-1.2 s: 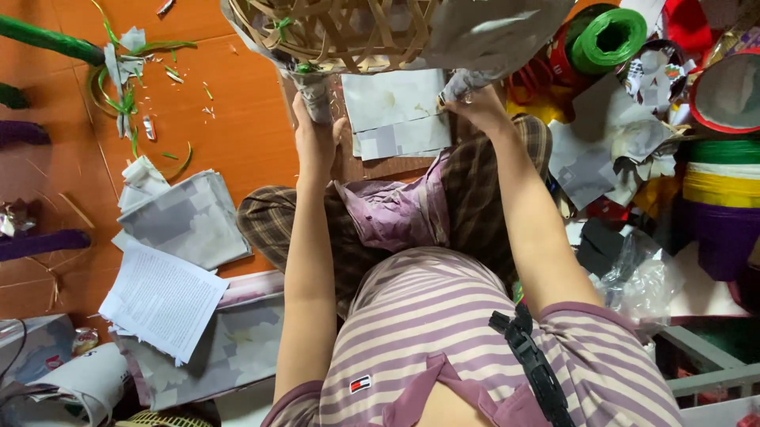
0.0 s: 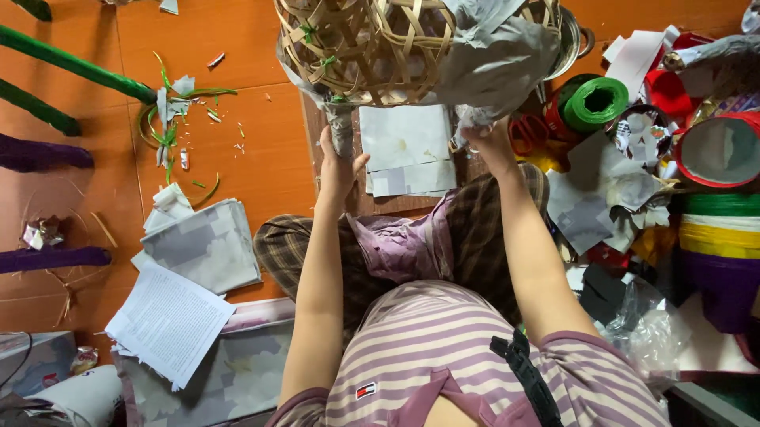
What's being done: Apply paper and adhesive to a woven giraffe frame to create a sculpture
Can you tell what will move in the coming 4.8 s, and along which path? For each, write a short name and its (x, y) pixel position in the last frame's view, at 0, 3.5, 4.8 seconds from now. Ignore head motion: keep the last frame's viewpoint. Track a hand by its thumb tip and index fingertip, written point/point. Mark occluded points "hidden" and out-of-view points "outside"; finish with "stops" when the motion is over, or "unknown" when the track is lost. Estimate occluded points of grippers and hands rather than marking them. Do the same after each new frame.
grey patterned paper sheet with a notch: (596, 190) (611, 191) (533, 203)
left hand: (371, 154)/(329, 127) (329, 357)/(321, 348) (443, 236)/(437, 188)
right hand: (460, 128)/(479, 102) (552, 206)/(557, 210) (501, 189)/(491, 197)

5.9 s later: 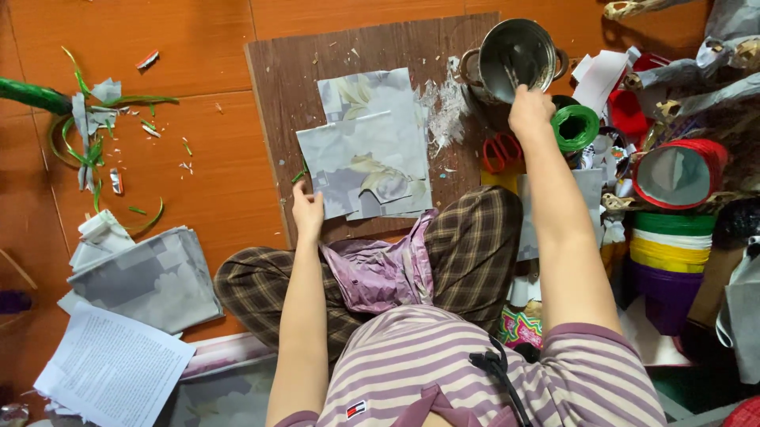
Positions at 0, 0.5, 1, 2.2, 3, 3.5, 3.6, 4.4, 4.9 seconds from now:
grey patterned paper sheet with a notch: (356, 164) (352, 163) (351, 163) (347, 159) (353, 160) (353, 160) (353, 161) (347, 157) (357, 148)
metal tongs with glue swab: (520, 78) (488, 100) (373, 145) (359, 164) (321, 134) (349, 223) (348, 221) (362, 151) (340, 151)
left hand: (320, 195)/(304, 180) (371, 209)/(367, 185) (371, 213)/(370, 189) (333, 195)/(307, 183) (335, 188)/(330, 191) (324, 194)/(329, 196) (324, 195)/(327, 197) (327, 186)/(327, 187) (326, 174)/(323, 176)
right hand: (517, 106)/(526, 96) (517, 136)/(508, 128) (419, 185)/(408, 161) (402, 198)/(382, 174) (358, 181)/(343, 157) (384, 255)/(372, 236) (381, 252)/(370, 234) (385, 181)/(383, 169) (365, 170)/(361, 163)

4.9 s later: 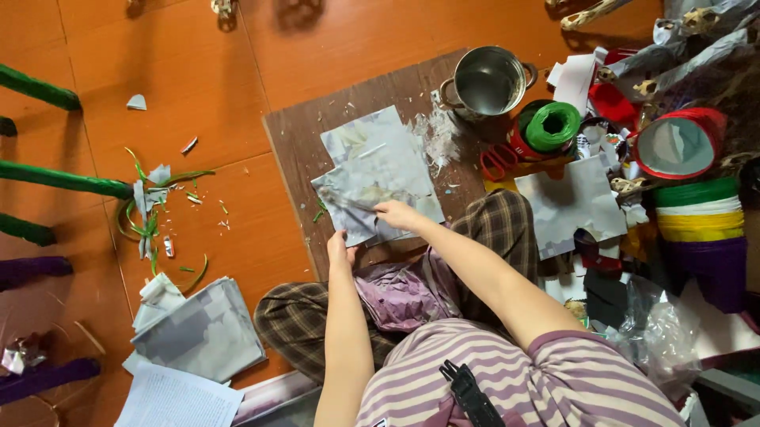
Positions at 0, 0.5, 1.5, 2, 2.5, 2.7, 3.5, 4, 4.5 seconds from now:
metal tongs with glue swab: (353, 199) (445, 144) (496, 123) stops
bare woven bamboo giraffe frame: hidden outside outside outside outside outside (284, 20) (381, 109) (211, 263)
left hand: (344, 222)/(342, 224) (342, 225)/(338, 219) (291, 195)/(293, 202) (291, 190)/(294, 199) (290, 191)/(293, 200) (290, 188)/(292, 196) (311, 202)/(308, 203) (271, 209)/(268, 186) (169, 303)/(137, 306)
right hand: (379, 212)/(374, 207) (451, 182)/(451, 171) outside outside outside outside (378, 117)/(373, 86) (557, 184)/(552, 173) (409, 204)/(414, 200)

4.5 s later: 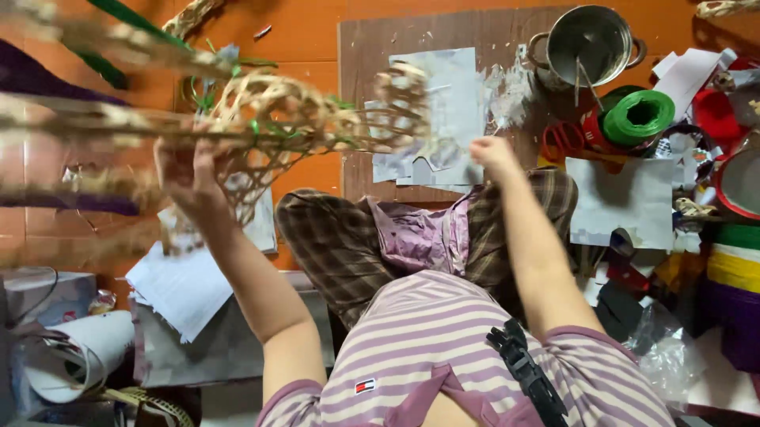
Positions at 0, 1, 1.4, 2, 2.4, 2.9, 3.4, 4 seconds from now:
grey patterned paper sheet with a notch: (416, 140) (561, 104) (467, 106) (450, 108) (447, 101) stops
bare woven bamboo giraffe frame: (255, 130) (391, 117) (387, 132) (386, 126) (387, 124) (385, 122) (387, 123) (382, 128)
left hand: (206, 133)/(177, 123) (395, 162)/(390, 146) (434, 169)/(429, 153) (407, 120)/(401, 117) (405, 106)/(403, 98) (401, 103)/(398, 99) (414, 81)/(407, 42) (423, 79)/(418, 57)
right hand: (467, 143)/(473, 141) (558, 137)/(570, 117) (426, 163)/(438, 154) (421, 155)/(422, 136) (434, 128)/(428, 129) (435, 138)/(437, 98) (430, 137)/(437, 106) (432, 140)/(431, 96)

